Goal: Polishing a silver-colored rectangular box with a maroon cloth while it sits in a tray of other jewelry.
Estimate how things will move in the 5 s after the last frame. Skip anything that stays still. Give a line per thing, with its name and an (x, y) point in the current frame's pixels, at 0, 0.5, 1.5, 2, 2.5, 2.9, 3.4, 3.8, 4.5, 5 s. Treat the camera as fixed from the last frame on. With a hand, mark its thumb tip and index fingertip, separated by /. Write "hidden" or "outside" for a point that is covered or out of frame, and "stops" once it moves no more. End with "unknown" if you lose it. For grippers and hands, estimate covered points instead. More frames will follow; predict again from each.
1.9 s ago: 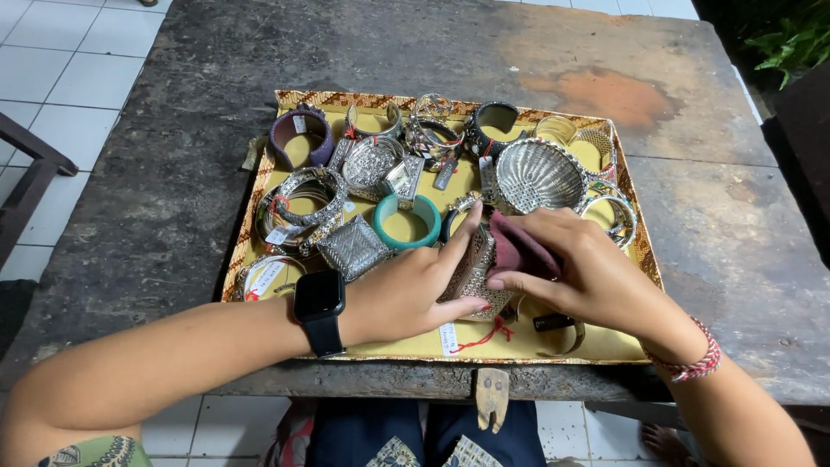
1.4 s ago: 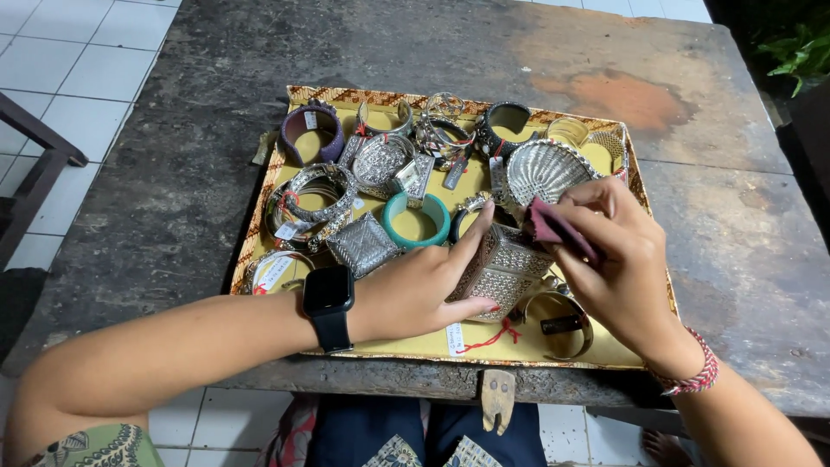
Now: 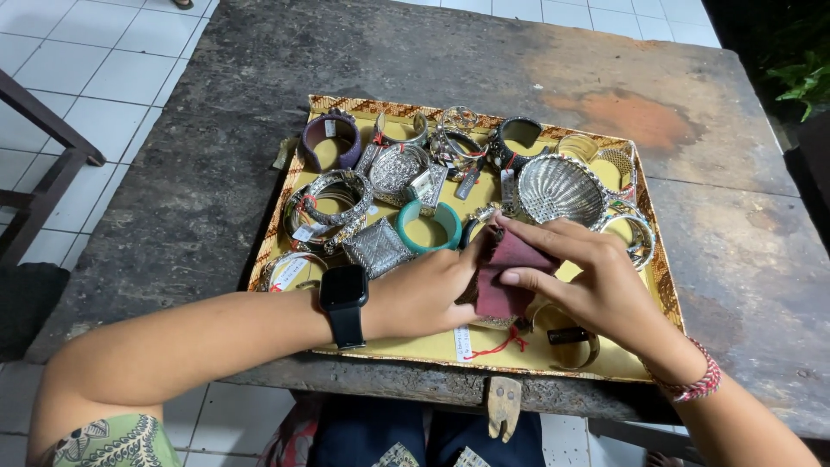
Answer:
maroon polishing cloth: (510, 272) (514, 269) (513, 272) (514, 273) (510, 274) (518, 279) (513, 276) (535, 275) (518, 269) (524, 270)
left hand: (487, 312)/(500, 250) (494, 316)/(498, 212) (477, 308)/(453, 302) (494, 320)/(463, 302) (489, 322)/(456, 305) (489, 319)/(506, 214) (490, 320)/(462, 301) (501, 321)/(510, 219) (500, 322)/(479, 286) (506, 323)/(511, 219)
right hand: (507, 282)/(500, 216) (512, 281)/(509, 236) (503, 284)/(510, 244) (511, 282)/(514, 248) (507, 286)/(517, 249) (509, 292)/(516, 251) (504, 290)/(517, 250) (529, 292)/(517, 251) (520, 277)/(530, 260) (526, 277)/(558, 281)

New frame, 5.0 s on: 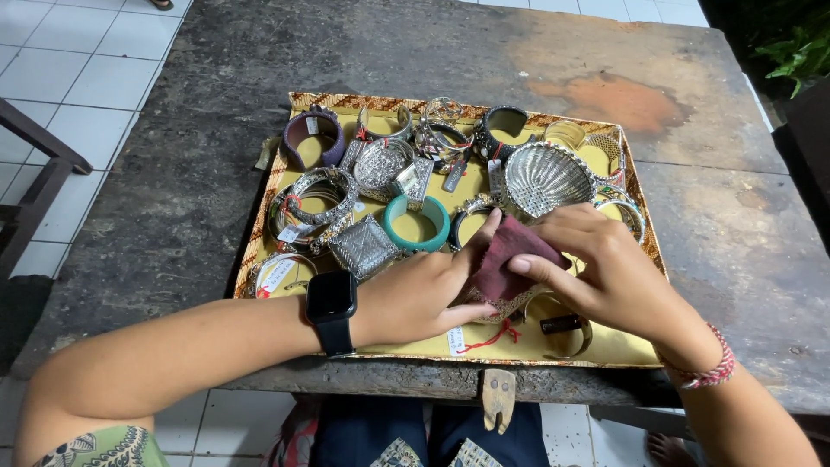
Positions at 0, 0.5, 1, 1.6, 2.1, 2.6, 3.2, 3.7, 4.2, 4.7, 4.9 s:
maroon polishing cloth: (511, 261) (517, 264) (522, 268) (529, 272) (533, 269) (534, 267) (537, 266) (520, 265) (509, 267) (529, 266) (520, 266)
left hand: (496, 315)/(497, 210) (493, 315)/(497, 211) (492, 316)/(496, 214) (492, 317)/(496, 216) (494, 317)/(496, 216) (495, 317)/(497, 215) (494, 317)/(495, 213) (492, 312)/(490, 209) (482, 311)/(486, 208) (484, 310)/(492, 205) (480, 306)/(495, 254)
right hand: (513, 268)/(546, 270) (516, 278)/(502, 243) (516, 282)/(514, 255) (519, 290)/(508, 250) (531, 293)/(508, 239) (530, 293)/(508, 240) (537, 292)/(509, 236) (510, 281)/(509, 241) (487, 288)/(505, 235) (521, 279)/(494, 243) (506, 279)/(514, 273)

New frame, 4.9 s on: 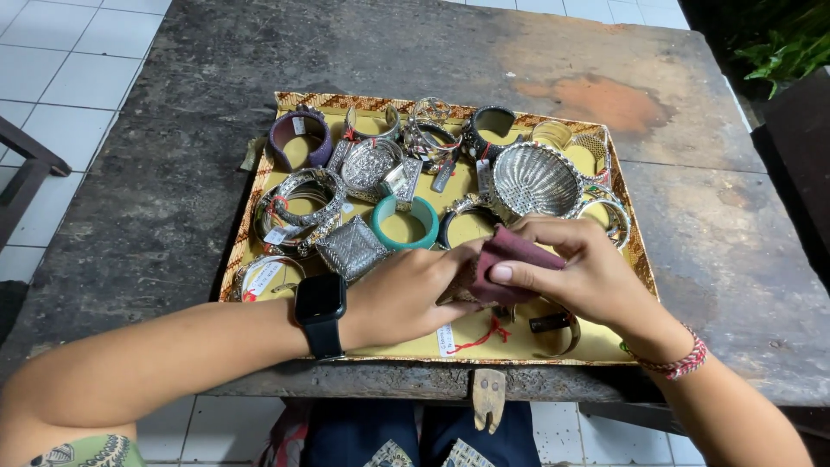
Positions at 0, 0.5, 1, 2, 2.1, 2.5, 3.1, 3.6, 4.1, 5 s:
maroon polishing cloth: (508, 265) (510, 271) (526, 301) (512, 270) (513, 266) (565, 197) (489, 281) (480, 273) (484, 273) (495, 278)
silver embossed rectangular box: (475, 280) (465, 289) (479, 308) (474, 291) (475, 287) (497, 278) (491, 289) (480, 289) (477, 289) (469, 286)
left hand: (469, 305)/(484, 254) (466, 309)/(478, 268) (447, 310)/(488, 290) (480, 309)/(461, 284) (481, 308)/(466, 283) (479, 310)/(471, 254) (476, 312)/(452, 299) (471, 305)/(450, 293) (467, 305)/(450, 300) (469, 307)/(441, 300)
right hand: (495, 279)/(502, 272) (501, 283)/(511, 275) (504, 311)/(533, 298) (496, 258)/(518, 275) (494, 251)/(516, 269) (542, 197)/(540, 187) (495, 278)/(478, 262) (486, 287)/(470, 247) (490, 293)/(471, 245) (509, 300)/(482, 256)

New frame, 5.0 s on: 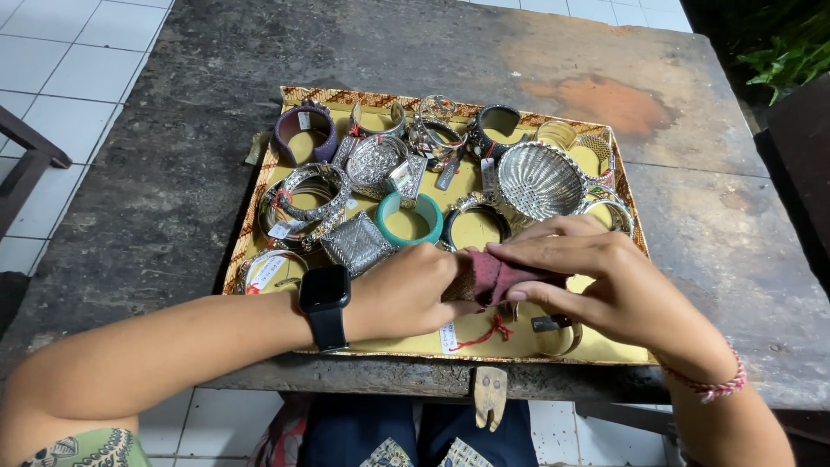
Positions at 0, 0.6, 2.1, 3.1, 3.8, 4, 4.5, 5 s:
maroon polishing cloth: (501, 276) (473, 259) (491, 256) (487, 266) (503, 256) (521, 265) (524, 258) (523, 241)
silver embossed rectangular box: (472, 284) (485, 283) (489, 294) (489, 298) (490, 292) (491, 286) (491, 280) (488, 268)
left hand: (472, 305)/(444, 298) (486, 301)/(470, 290) (494, 313)/(493, 255) (499, 318)/(506, 249) (494, 313)/(494, 257) (496, 313)/(483, 264) (495, 309)/(474, 265) (496, 303)/(489, 240)
right hand: (514, 299)/(488, 254) (494, 277)/(477, 244) (494, 274)/(484, 227) (490, 287)/(494, 235) (513, 265)/(494, 235) (531, 270)/(496, 223) (541, 259)/(497, 218) (540, 248)/(509, 227)

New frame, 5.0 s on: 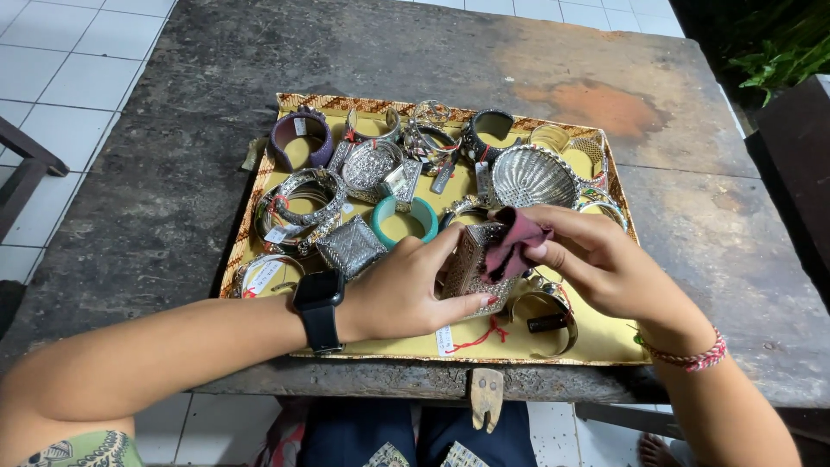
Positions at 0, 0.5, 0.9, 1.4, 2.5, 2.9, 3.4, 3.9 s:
maroon polishing cloth: (516, 243) (493, 258) (485, 269) (497, 271) (491, 274) (503, 254) (537, 222) (579, 204)
silver embossed rectangular box: (482, 270) (474, 277) (481, 288) (490, 274) stops
left hand: (491, 304)/(483, 242) (483, 305)/(488, 243) (488, 313)/(479, 289) (492, 311)/(483, 230) (495, 319)/(482, 222) (480, 305)/(482, 222) (489, 294)/(471, 212) (488, 296)/(471, 215)
right hand: (532, 249)/(502, 229) (508, 272)/(498, 239) (489, 290)/(508, 256) (490, 290)/(503, 235) (480, 290)/(496, 230) (513, 245)/(508, 221) (560, 202)/(551, 197) (603, 186)/(608, 175)

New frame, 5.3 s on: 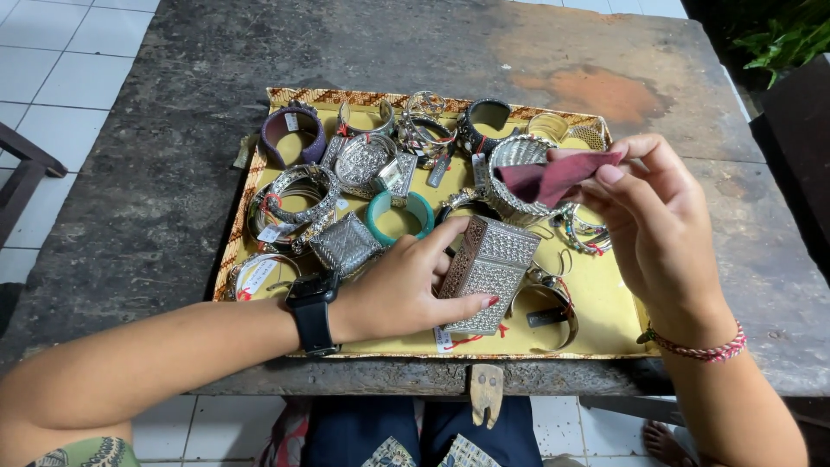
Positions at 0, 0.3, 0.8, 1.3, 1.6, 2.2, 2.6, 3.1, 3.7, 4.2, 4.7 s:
maroon polishing cloth: (555, 176) (570, 202) (535, 188) (569, 186) (555, 182) (497, 253) (512, 257) (505, 265) (501, 261) (502, 262) (514, 280)
left hand: (489, 305)/(474, 223) (488, 307)/(478, 233) (488, 305)/(477, 224) (488, 305)/(479, 229) (488, 310)/(480, 226) (478, 302)/(471, 211) (485, 301)/(477, 228) (479, 306)/(478, 234) (480, 302)/(460, 256) (469, 302)/(465, 264) (465, 317)/(486, 252)
right hand: (603, 172)/(613, 168) (601, 177)/(607, 178) (574, 190)/(582, 149) (581, 175)/(587, 174) (581, 186)/(590, 181) (491, 261)/(484, 198) (514, 256)/(485, 213) (489, 271)/(497, 241) (491, 260)/(517, 251) (492, 261)/(510, 246) (503, 278)/(521, 266)

